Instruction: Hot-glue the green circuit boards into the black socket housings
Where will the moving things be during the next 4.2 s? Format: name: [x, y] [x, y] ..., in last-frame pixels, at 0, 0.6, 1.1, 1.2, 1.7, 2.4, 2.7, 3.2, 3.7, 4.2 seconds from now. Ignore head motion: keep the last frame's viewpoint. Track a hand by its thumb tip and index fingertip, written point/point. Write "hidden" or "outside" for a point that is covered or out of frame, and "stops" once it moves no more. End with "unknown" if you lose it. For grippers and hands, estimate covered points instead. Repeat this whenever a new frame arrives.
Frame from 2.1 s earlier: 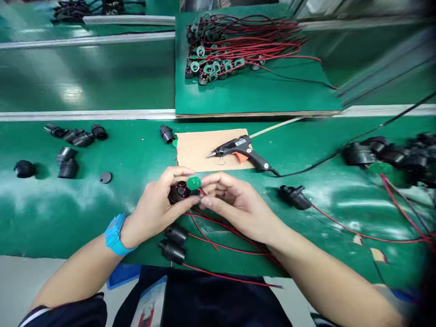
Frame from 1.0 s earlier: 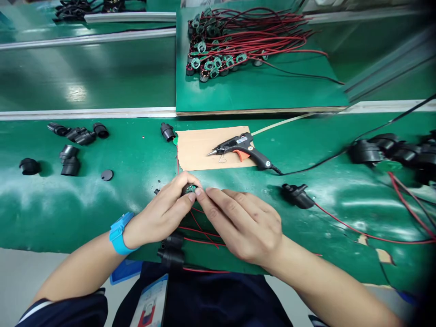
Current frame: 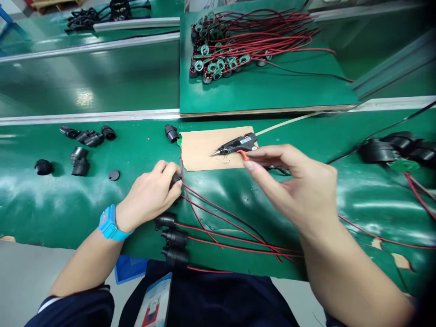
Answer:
black hot glue gun: [243, 144] [244, 144] [251, 139] [254, 145] [258, 149] [253, 167] [243, 143] [241, 147] stops
black socket housing with wired board: [172, 134] [160, 139] [158, 167] [161, 171] [167, 177] [168, 177] [168, 178] [186, 185] [194, 188] [194, 187]
left hand: [179, 182]/[178, 179] [164, 145]/[165, 137] [179, 169]/[174, 157] [183, 174]/[175, 160] [191, 183]/[183, 167] [192, 182]/[183, 168] [190, 182]/[180, 155] [202, 193]/[203, 177] [209, 196]/[202, 184] [199, 189]/[209, 186]
right hand: [249, 164]/[251, 156] [256, 159]/[258, 154] [235, 171]/[253, 139] [234, 172]/[255, 143] [242, 166]/[254, 145] [246, 172]/[257, 154] [242, 160]/[258, 146] [209, 189]/[209, 187] [219, 191]/[208, 185] [219, 199]/[204, 190]

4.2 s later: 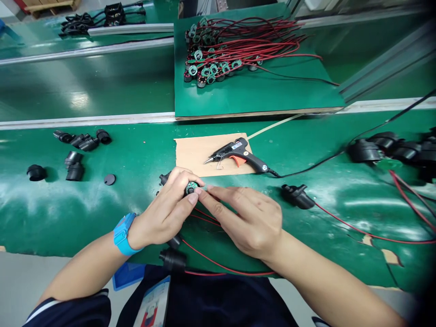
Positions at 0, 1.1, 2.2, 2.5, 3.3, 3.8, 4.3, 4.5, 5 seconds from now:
black socket housing with wired board: [190, 190] [176, 188] [172, 170] [172, 170] [172, 170] [147, 166] [199, 172] [224, 175] [280, 181]
black socket housing with wired board: [174, 242] hidden [163, 231] [163, 227] [130, 207] [127, 204] [127, 205] [127, 205] [142, 192]
black socket housing with wired board: [174, 261] [174, 261] [168, 245] [169, 240] [136, 216] [139, 208] [132, 207] stops
black socket housing with wired board: [298, 196] [298, 196] [298, 196] [283, 197] [153, 152] [160, 151] stops
left hand: [195, 192]/[205, 188] [179, 185]/[189, 190] [174, 261]/[174, 245] [168, 246]/[181, 232] [133, 228]/[142, 212] [138, 227]/[157, 169] [191, 185]/[195, 157] [170, 193]/[178, 143] [140, 216]/[152, 196]
right hand: [214, 202]/[200, 193] [211, 209]/[202, 201] [275, 222]/[275, 205] [288, 209]/[289, 193] [157, 174]/[153, 158] [190, 233]/[191, 204] [216, 187]/[226, 161] [197, 220]/[215, 169] [229, 225]/[223, 222]

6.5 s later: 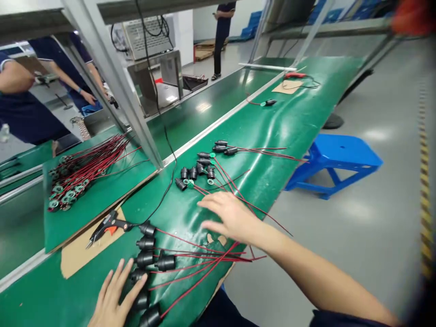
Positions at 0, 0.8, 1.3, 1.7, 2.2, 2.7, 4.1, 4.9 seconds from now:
black socket housing with wired board: [144, 259] [144, 259] [137, 275] [140, 272] [140, 271] hidden hidden hidden
black socket housing with wired board: [146, 243] [146, 243] [142, 253] [143, 234] [151, 217] [248, 134] hidden hidden
black socket housing with wired board: [151, 317] [148, 317] [146, 310] [147, 306] [139, 311] [229, 179] [226, 153] hidden
black socket housing with wired board: [148, 230] [148, 230] [144, 228] [143, 214] [155, 212] [254, 131] [240, 131] hidden
left hand: outside/[142, 281] [148, 319]/[145, 275] outside/[153, 280] [154, 323]/[150, 291] [143, 323]/[147, 301] [231, 196]/[229, 181] [105, 293]/[99, 289] unknown
right hand: [205, 213]/[202, 194] [166, 230]/[159, 200] [145, 263]/[138, 247] [144, 247]/[140, 233] [152, 232]/[146, 214] [241, 143]/[242, 135] [163, 304]/[146, 253] [216, 151]/[216, 140]

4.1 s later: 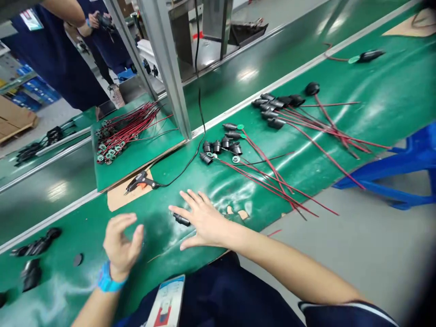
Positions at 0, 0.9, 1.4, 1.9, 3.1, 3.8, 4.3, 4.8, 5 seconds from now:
black socket housing: [53, 233] [53, 233] [53, 233] [53, 233] [88, 220] [87, 220] [98, 238] [92, 244] [93, 252]
green circuit board with coil and wires: hidden hidden hidden hidden hidden hidden [132, 146] [113, 175] [102, 246]
right hand: [181, 244]/[171, 206] [259, 123]/[262, 109] [253, 105]/[271, 94] [162, 225]/[152, 215] [134, 198]/[137, 194] [128, 147]/[132, 142] [128, 147]/[133, 144] [101, 178]/[114, 168] [112, 237]/[105, 241]

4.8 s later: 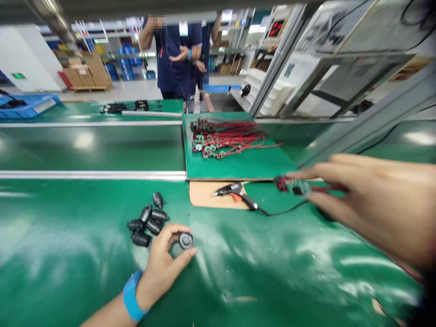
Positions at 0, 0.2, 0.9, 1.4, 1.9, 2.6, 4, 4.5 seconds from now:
black socket housing: [185, 240] [190, 253] [197, 266] [190, 261] [196, 264] [200, 265] [190, 220] [190, 220]
black socket housing: [154, 226] [154, 226] [154, 226] [154, 226] [154, 226] [154, 226] [154, 225] [167, 223]
green circuit board with coil and wires: [294, 186] [253, 271] [225, 264] [215, 276] [225, 267] [210, 263] [201, 220] [201, 220]
left hand: [191, 249]/[187, 234] [200, 260]/[190, 244] [217, 281]/[209, 253] [215, 274]/[206, 261] [210, 275]/[206, 245] [214, 279]/[211, 257] [162, 227]/[141, 232] [168, 230]/[164, 208]
right hand: [292, 185]/[287, 177] [259, 263]/[244, 261] [221, 257]/[217, 256] [215, 267]/[212, 262] [223, 259]/[220, 257] [221, 259]/[212, 255] [235, 204]/[234, 200] [221, 156]/[217, 149]

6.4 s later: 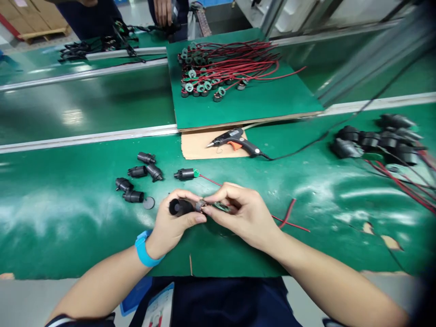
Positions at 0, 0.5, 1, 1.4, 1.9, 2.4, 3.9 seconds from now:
black socket housing: [179, 207] [182, 203] [193, 207] [198, 205] [242, 206] [246, 213] [209, 208]
green circuit board with coil and wires: [206, 206] [216, 200] [227, 194] [223, 196] [245, 172] [259, 173] [218, 202]
left hand: [209, 218]/[199, 202] [205, 220]/[207, 200] [200, 215]/[199, 199] [199, 213]/[205, 192] [231, 219]/[225, 190] [239, 215]/[242, 208] [214, 217]/[216, 200]
right hand: [206, 207]/[208, 206] [127, 212]/[130, 187] [228, 196]/[226, 189] [224, 194]/[223, 191] [242, 171]/[244, 169] [262, 169]/[260, 168] [226, 196]/[216, 191]

